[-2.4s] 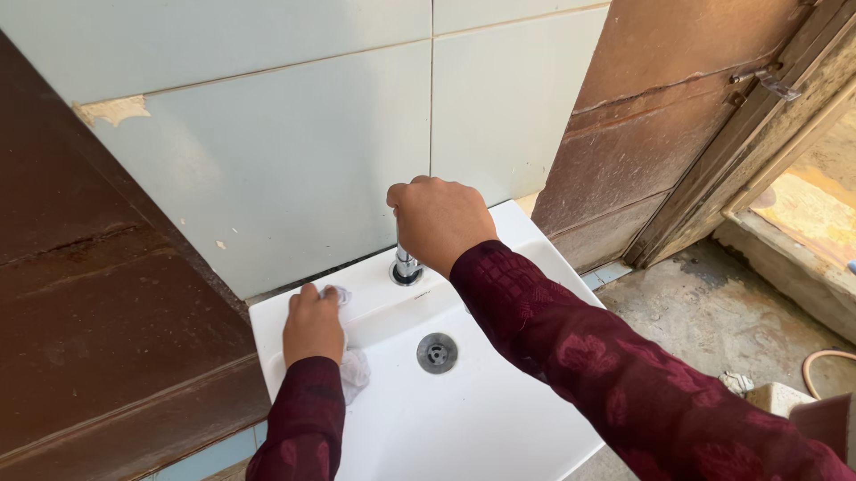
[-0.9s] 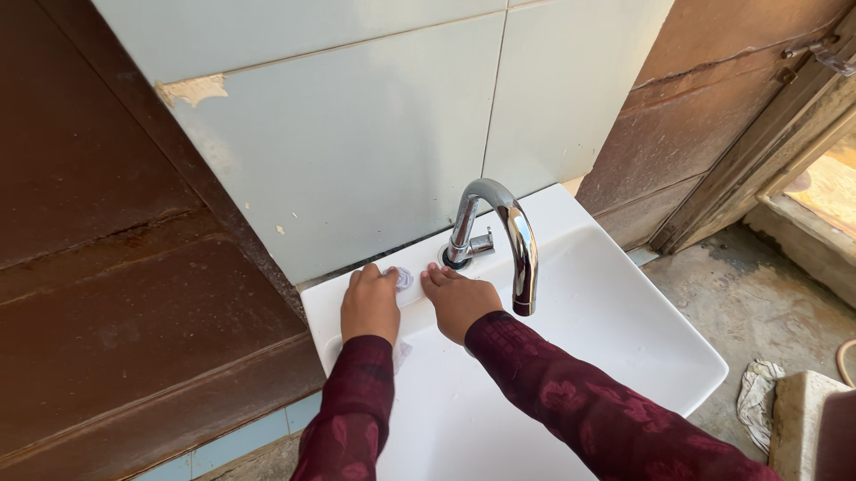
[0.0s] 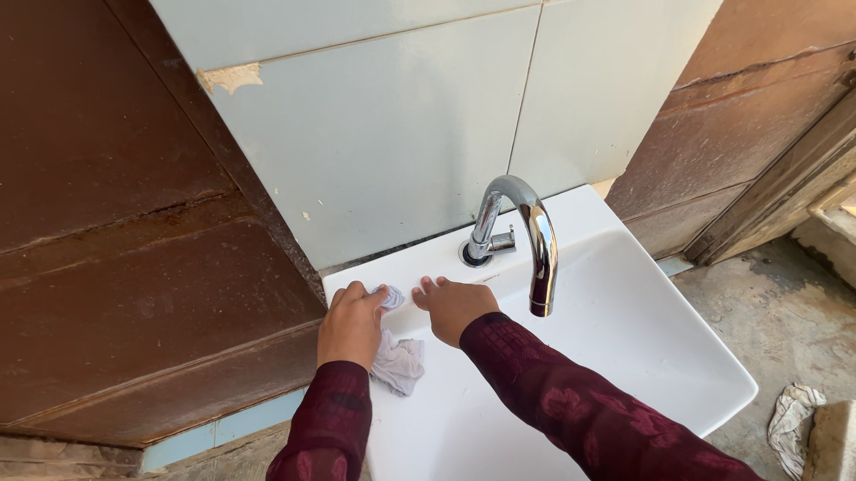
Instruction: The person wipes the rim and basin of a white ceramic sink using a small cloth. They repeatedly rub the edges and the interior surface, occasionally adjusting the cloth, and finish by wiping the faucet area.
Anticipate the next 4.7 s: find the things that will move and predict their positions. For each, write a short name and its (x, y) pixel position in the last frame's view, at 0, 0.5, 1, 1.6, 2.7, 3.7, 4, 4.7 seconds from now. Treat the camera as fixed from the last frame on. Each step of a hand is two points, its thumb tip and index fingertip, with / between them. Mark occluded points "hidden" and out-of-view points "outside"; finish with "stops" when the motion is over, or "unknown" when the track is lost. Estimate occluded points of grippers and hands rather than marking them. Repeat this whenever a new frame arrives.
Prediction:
small pale lavender cloth: (393, 345) (393, 321) (370, 341) (385, 355) (390, 328) (433, 312) (436, 308) (459, 293)
left hand: (382, 312)/(387, 294) (367, 266)/(371, 261) (336, 304)/(333, 289) (361, 320)/(362, 303) (372, 283)/(372, 271) (420, 251)/(424, 249) (438, 285)/(447, 272) (445, 247)/(455, 238)
right hand: (448, 311)/(419, 294) (459, 322)/(419, 292) (455, 317)/(413, 291) (458, 317)/(417, 292) (496, 304)/(463, 276) (510, 309)/(473, 279) stops

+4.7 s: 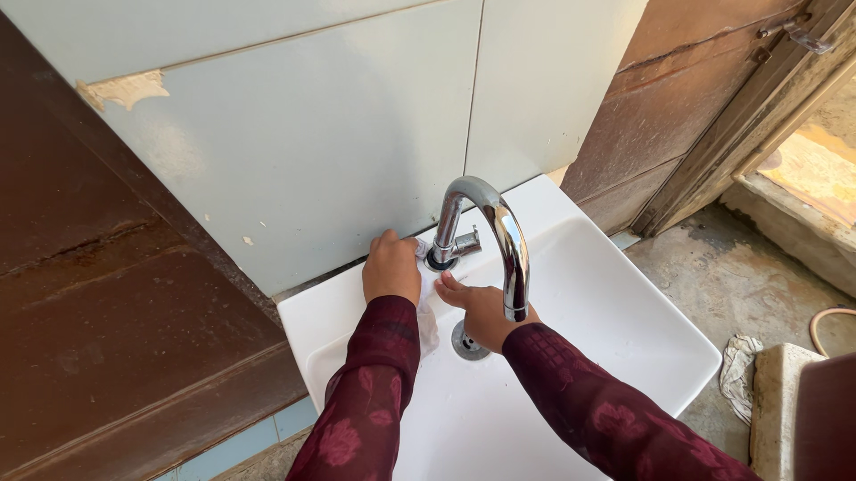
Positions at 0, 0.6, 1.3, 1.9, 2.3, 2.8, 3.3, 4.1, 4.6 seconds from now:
small pale lavender cloth: (425, 302) (436, 316) (398, 328) (369, 364) (368, 349) (357, 378) (383, 349) (474, 330) (440, 319)
left hand: (406, 255)/(415, 244) (414, 259)/(417, 256) (385, 277)/(390, 264) (353, 328)/(353, 311) (332, 293)/(329, 281) (322, 344)/(320, 325) (376, 316)/(378, 299) (333, 340)/(320, 299) (311, 307)/(319, 303)
right hand: (486, 314)/(438, 284) (487, 324)/(435, 285) (457, 319)/(410, 285) (454, 310)/(409, 277) (463, 332)/(413, 292) (446, 320)/(412, 290) (436, 336)/(414, 301) (377, 324)/(383, 309) (411, 323)/(402, 306)

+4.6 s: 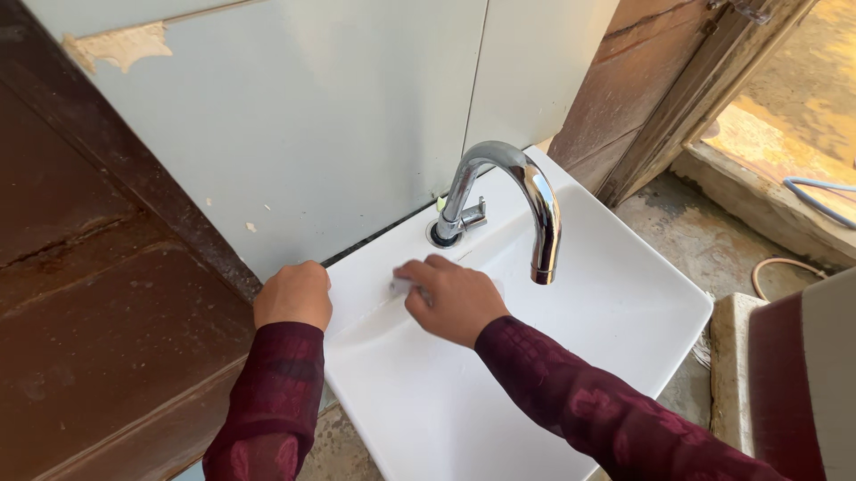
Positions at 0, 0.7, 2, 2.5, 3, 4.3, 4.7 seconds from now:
small pale lavender cloth: (448, 287) (471, 276) (328, 316) (337, 298) (439, 264) (379, 304) (384, 295)
left hand: (312, 289)/(319, 285) (299, 297)/(309, 285) (303, 318)/(307, 299) (312, 331)/(308, 301) (319, 330)/(313, 295) (311, 342)/(296, 327) (315, 344)/(304, 318)
right hand: (420, 293)/(408, 279) (393, 273)/(384, 261) (341, 326)/(331, 313) (344, 302)/(339, 288) (390, 256)/(386, 243) (321, 334)/(302, 324) (309, 294)/(292, 287)

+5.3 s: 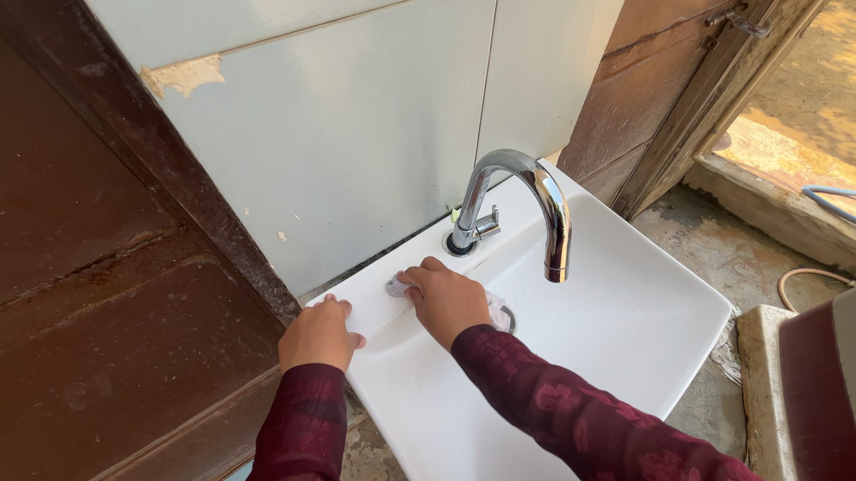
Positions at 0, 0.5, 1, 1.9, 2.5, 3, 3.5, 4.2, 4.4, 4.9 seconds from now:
small pale lavender cloth: (468, 301) (462, 304) (465, 301) (452, 264) (467, 269) (468, 261) (502, 243) (497, 230) (492, 236) (493, 225)
left hand: (358, 343)/(347, 321) (360, 335)/(367, 288) (374, 334)/(377, 282) (387, 327)/(371, 269) (395, 319)/(382, 275) (444, 279)/(435, 229) (444, 248)/(433, 245) (442, 258)/(427, 252) (453, 239)/(427, 256) (468, 228)/(429, 241)
right hand: (411, 289)/(404, 279) (413, 296)/(404, 285) (417, 284)/(408, 276) (401, 254)/(394, 248) (460, 270)/(452, 257) (480, 262)/(471, 252) (503, 248)/(501, 238) (502, 235)/(501, 228) (500, 237)/(497, 232) (504, 228)/(495, 221)

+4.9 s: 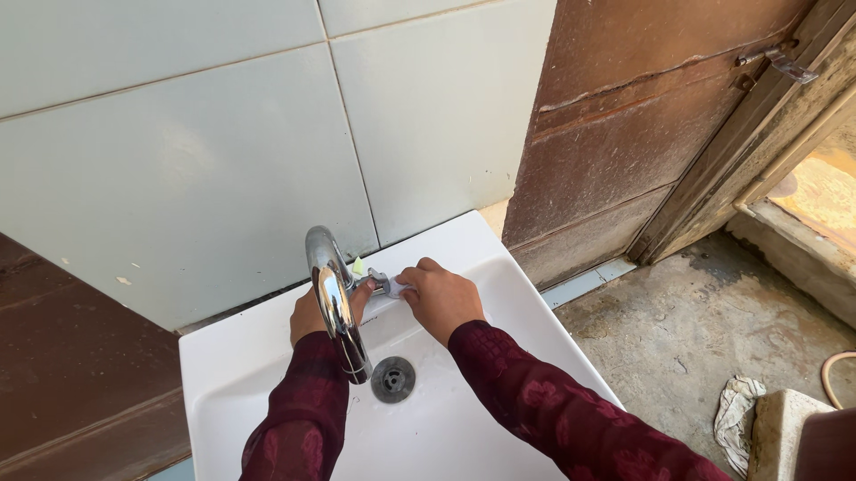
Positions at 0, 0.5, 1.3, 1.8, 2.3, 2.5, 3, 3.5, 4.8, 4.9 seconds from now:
small pale lavender cloth: (396, 287) (410, 289) (425, 320) (412, 293) (372, 287) (380, 269) (441, 252) (446, 253) (414, 272) (435, 251)
left hand: (373, 285)/(340, 289) (370, 282)/(328, 283) (365, 289)/(340, 287) (364, 291)/(343, 300) (340, 297)/(335, 297) (360, 301)/(335, 306) (384, 295)/(337, 262) (376, 279)/(342, 273) (369, 307)/(338, 286) (370, 307)/(337, 283)
right hand: (406, 292)/(402, 282) (419, 289)/(416, 281) (394, 286)/(395, 282) (374, 268)/(364, 265) (366, 288)/(363, 283) (368, 272)/(362, 270) (413, 266)/(409, 261) (395, 279)/(390, 273) (421, 274)/(415, 268) (442, 257)/(436, 250)

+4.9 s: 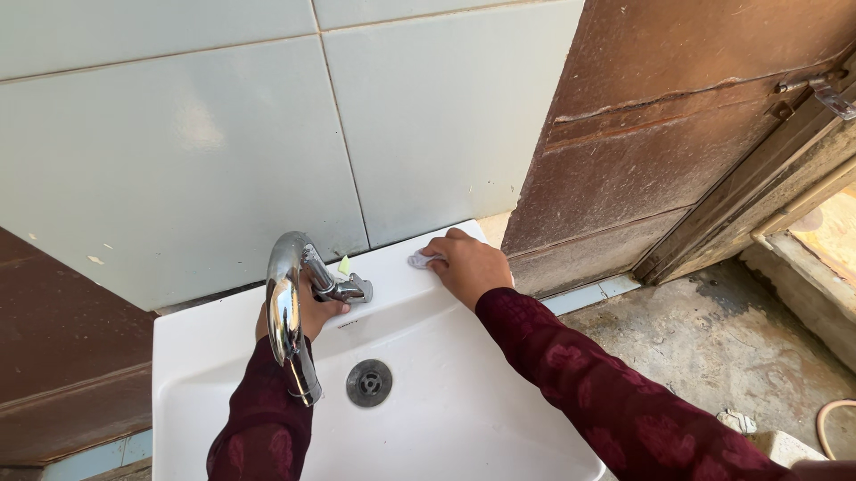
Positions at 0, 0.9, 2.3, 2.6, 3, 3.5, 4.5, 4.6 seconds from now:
small pale lavender cloth: (424, 261) (442, 255) (410, 263) (484, 290) (484, 294) (500, 284) (477, 286) (470, 309)
left hand: (351, 310)/(320, 280) (390, 325)/(386, 315) (398, 286)/(397, 284) (394, 287)/(395, 291) (396, 283)/(400, 283) (396, 294)/(399, 296) (416, 292)/(421, 281) (433, 280)/(422, 272)
right hand: (430, 267)/(426, 259) (443, 261)/(441, 252) (412, 269)/(407, 259) (464, 245)/(465, 237) (463, 262)/(461, 255) (478, 239)/(479, 231) (465, 265)/(461, 261) (437, 260)/(432, 262)

